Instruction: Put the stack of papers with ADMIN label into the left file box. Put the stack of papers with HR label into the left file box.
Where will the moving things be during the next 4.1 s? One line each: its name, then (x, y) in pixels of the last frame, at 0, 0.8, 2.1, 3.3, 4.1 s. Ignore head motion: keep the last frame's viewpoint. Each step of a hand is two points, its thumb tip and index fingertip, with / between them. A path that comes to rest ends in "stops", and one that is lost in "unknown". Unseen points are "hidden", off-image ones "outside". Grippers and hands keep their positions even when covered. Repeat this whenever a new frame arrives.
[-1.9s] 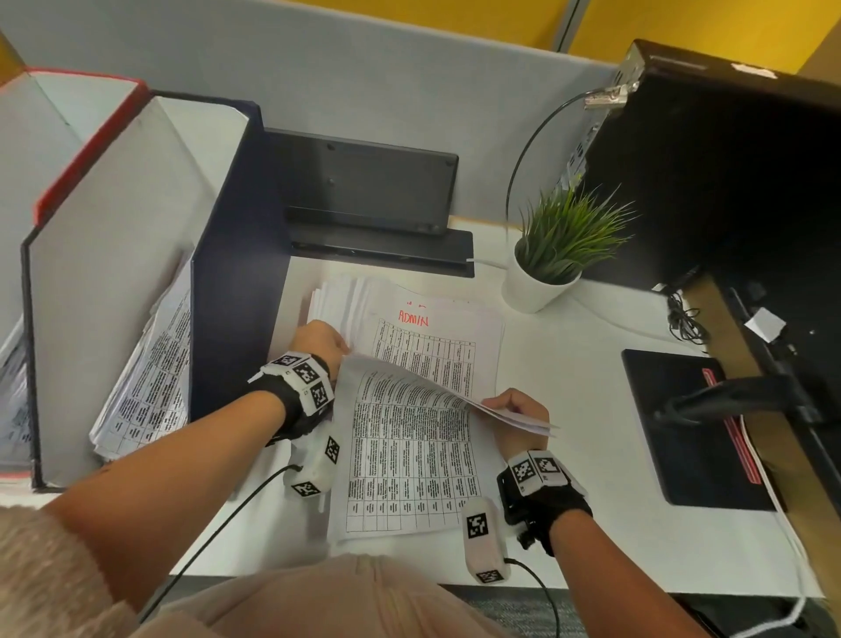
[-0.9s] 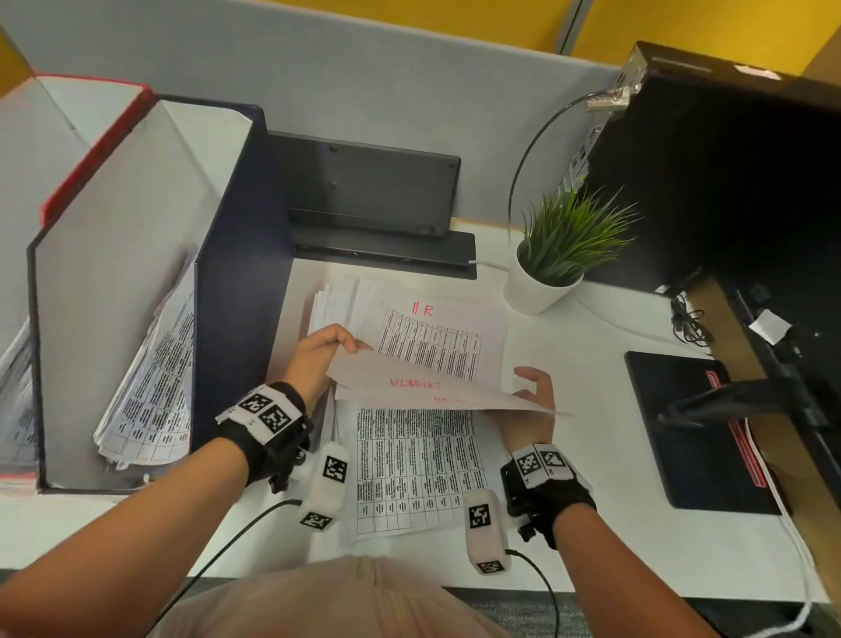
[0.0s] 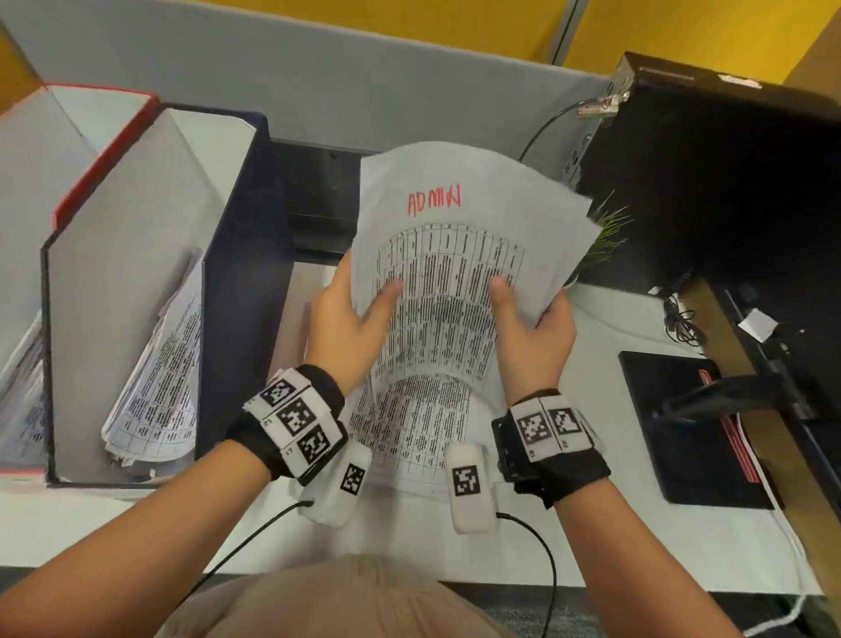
ADMIN paper stack with printed table: (449, 283) (431, 272) (186, 267) hidden (154, 389)
left hand: (396, 283)/(381, 247) (377, 312)/(371, 302) (178, 302)/(144, 271) (206, 200)/(224, 177) (364, 376)/(342, 382)
right hand: (496, 282)/(520, 267) (459, 319)/(478, 301) (450, 431)/(496, 391) (449, 431)/(493, 386) (446, 426)/(492, 378)

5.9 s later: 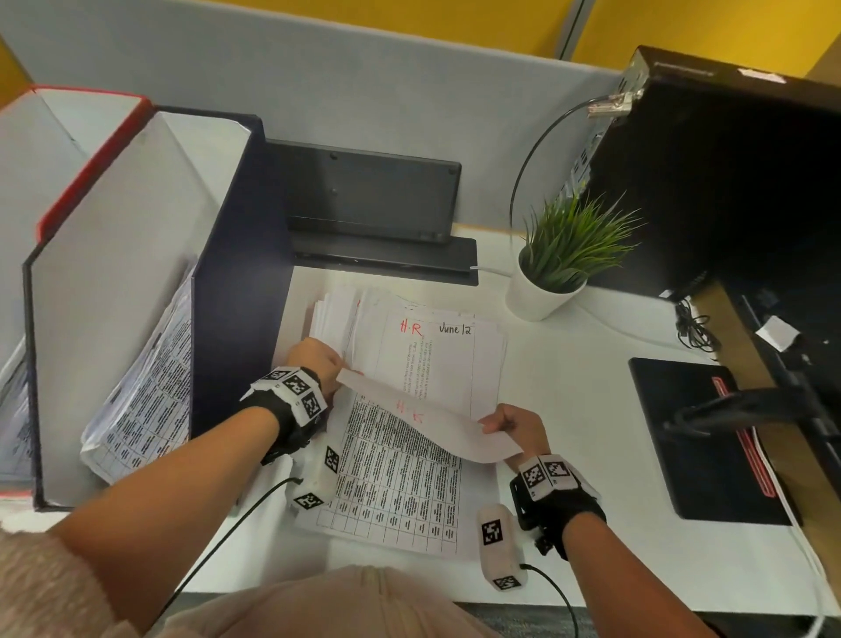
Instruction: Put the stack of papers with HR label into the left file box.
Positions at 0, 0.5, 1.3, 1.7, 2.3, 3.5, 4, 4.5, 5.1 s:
HR paper stack with printed table: (401, 447) (411, 426) (416, 440) (417, 434) (416, 435) (421, 429) (422, 444) (422, 441) (424, 429)
left hand: (359, 375)/(347, 378) (331, 348)/(354, 341) (363, 372)/(339, 378) (343, 356)/(350, 360) (349, 358)/(370, 364) (343, 354)/(362, 359) (355, 355)/(349, 376) (380, 380)/(353, 385) (348, 364)/(368, 364)
right hand: (480, 431)/(479, 424) (483, 413)/(499, 409) (495, 433)/(489, 427) (483, 420)/(499, 423) (481, 415)/(490, 414) (476, 408)/(508, 392) (501, 428)/(503, 427) (497, 429)/(500, 419) (504, 408)/(503, 408)

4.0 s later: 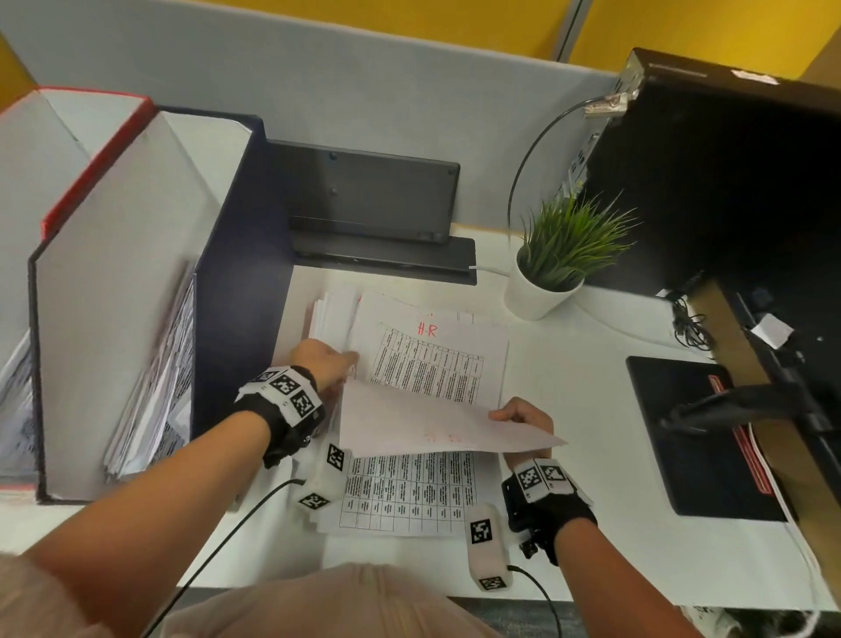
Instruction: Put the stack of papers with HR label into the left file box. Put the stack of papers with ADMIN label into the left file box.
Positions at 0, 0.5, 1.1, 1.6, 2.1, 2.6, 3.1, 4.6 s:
HR paper stack with printed table: (420, 441) (422, 438) (423, 426) (423, 419) (443, 346) (435, 318) (421, 288) (27, 337)
left hand: (355, 353)/(349, 373) (379, 377)/(353, 383) (348, 361)/(367, 361) (353, 353)/(373, 359) (389, 332)/(385, 300) (377, 300)/(374, 277) (368, 321)/(365, 316) (40, 360)/(38, 335)
right hand: (499, 425)/(501, 424) (495, 426)/(498, 416) (502, 406)/(501, 405) (481, 387)/(497, 393) (516, 320)/(521, 314) (490, 295)/(512, 284) (458, 329)/(478, 303) (450, 451)/(478, 398)

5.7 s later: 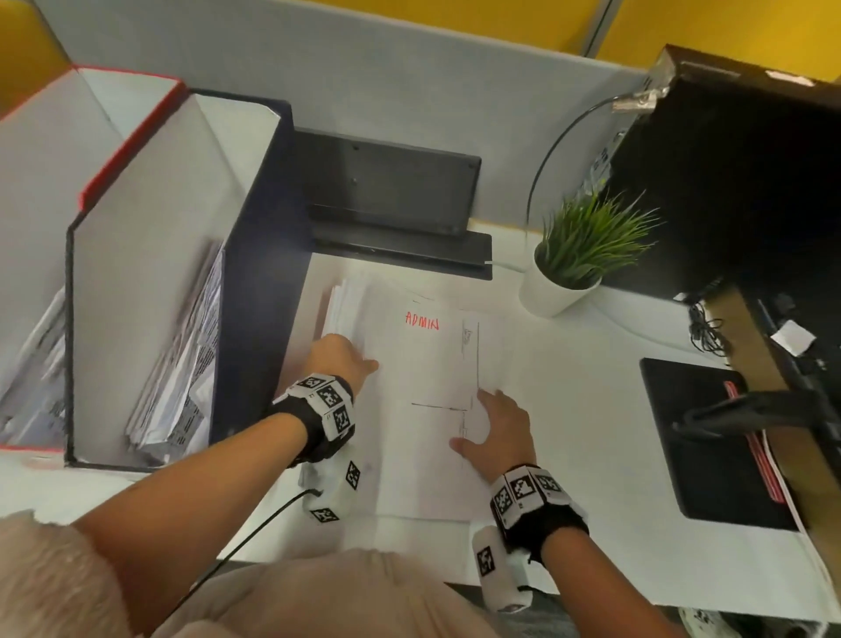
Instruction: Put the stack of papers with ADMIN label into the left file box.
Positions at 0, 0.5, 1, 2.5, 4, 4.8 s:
ADMIN paper stack with mostly blank cover: (420, 408) (423, 415) (428, 428) (432, 421) (438, 417) (430, 435)
left hand: (376, 360)/(357, 372) (360, 347)/(375, 347) (355, 342)/(361, 344) (362, 347)/(375, 348) (363, 347)/(378, 348) (372, 354)/(360, 364)
right hand: (450, 436)/(483, 386) (454, 413)/(500, 363) (501, 425)/(493, 415) (491, 404)/(493, 402) (490, 391)/(503, 370) (496, 418)/(496, 408)

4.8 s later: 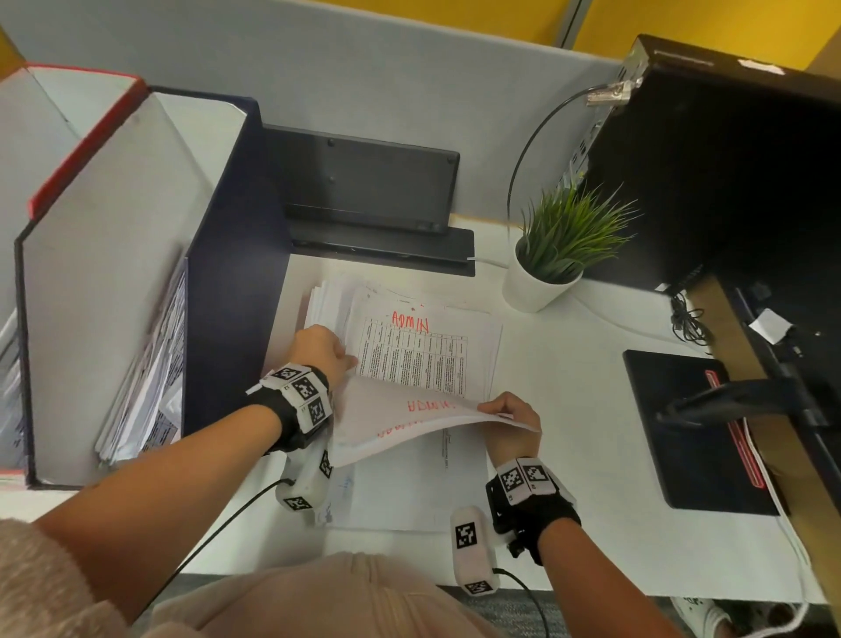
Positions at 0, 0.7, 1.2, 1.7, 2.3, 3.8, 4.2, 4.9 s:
ADMIN paper stack with mostly blank cover: (414, 437) (418, 423) (414, 434) (421, 425) (422, 414) (426, 270) (200, 149) (165, 300)
left hand: (353, 356)/(341, 367) (347, 359)/(358, 357) (360, 353)/(338, 359) (348, 349)/(356, 345) (332, 351)/(352, 346) (371, 306)/(361, 299) (165, 178)/(146, 169) (165, 338)/(137, 314)
right hand: (481, 417)/(480, 407) (472, 397)/(481, 388) (489, 418)/(491, 408) (491, 412)/(493, 409) (472, 380)/(486, 385) (453, 320)/(468, 306) (410, 358)/(438, 314) (440, 433)/(485, 385)

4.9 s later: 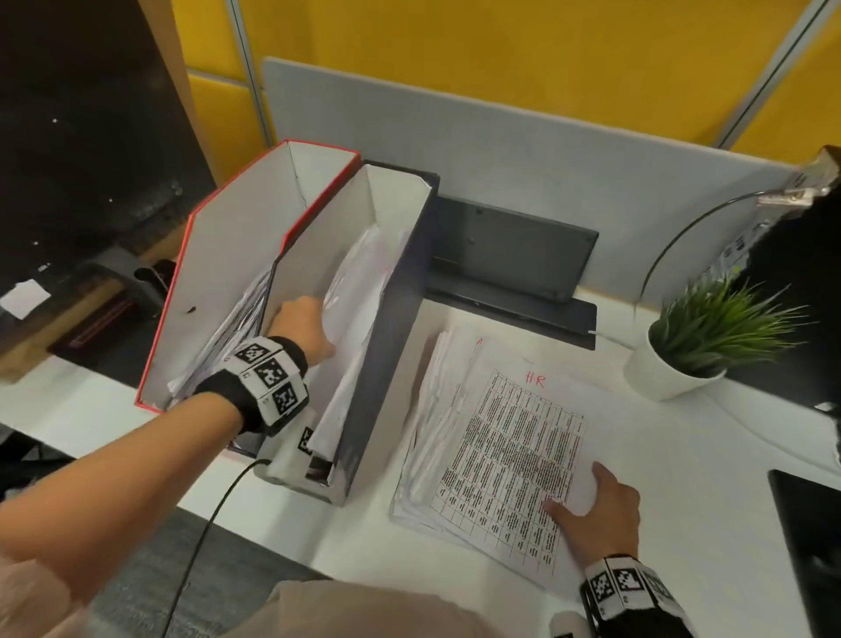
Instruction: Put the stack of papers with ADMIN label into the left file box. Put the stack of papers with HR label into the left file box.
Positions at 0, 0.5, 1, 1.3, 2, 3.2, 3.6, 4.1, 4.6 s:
ADMIN paper stack with mostly blank cover: (348, 322) (348, 338) (324, 356) stops
HR paper stack with printed table: (513, 467) (513, 467) (513, 467) (513, 467) (507, 465) (520, 475) (520, 477) (520, 494) (519, 489)
left hand: (334, 352)/(317, 327) (320, 330)/(323, 284) (494, 327)/(503, 312) (466, 411)/(453, 421) (472, 389)/(482, 383) (472, 386)/(477, 386) (462, 395)/(476, 398) (473, 408)/(458, 409) (463, 405)/(455, 412)
right hand: (544, 503)/(598, 466) (544, 506)/(596, 469) (540, 501)/(597, 469) (544, 502)/(595, 467) (537, 501)/(587, 451) (569, 478)/(587, 491) (572, 472)/(595, 459) (587, 492)/(607, 501) (570, 484)/(586, 492)

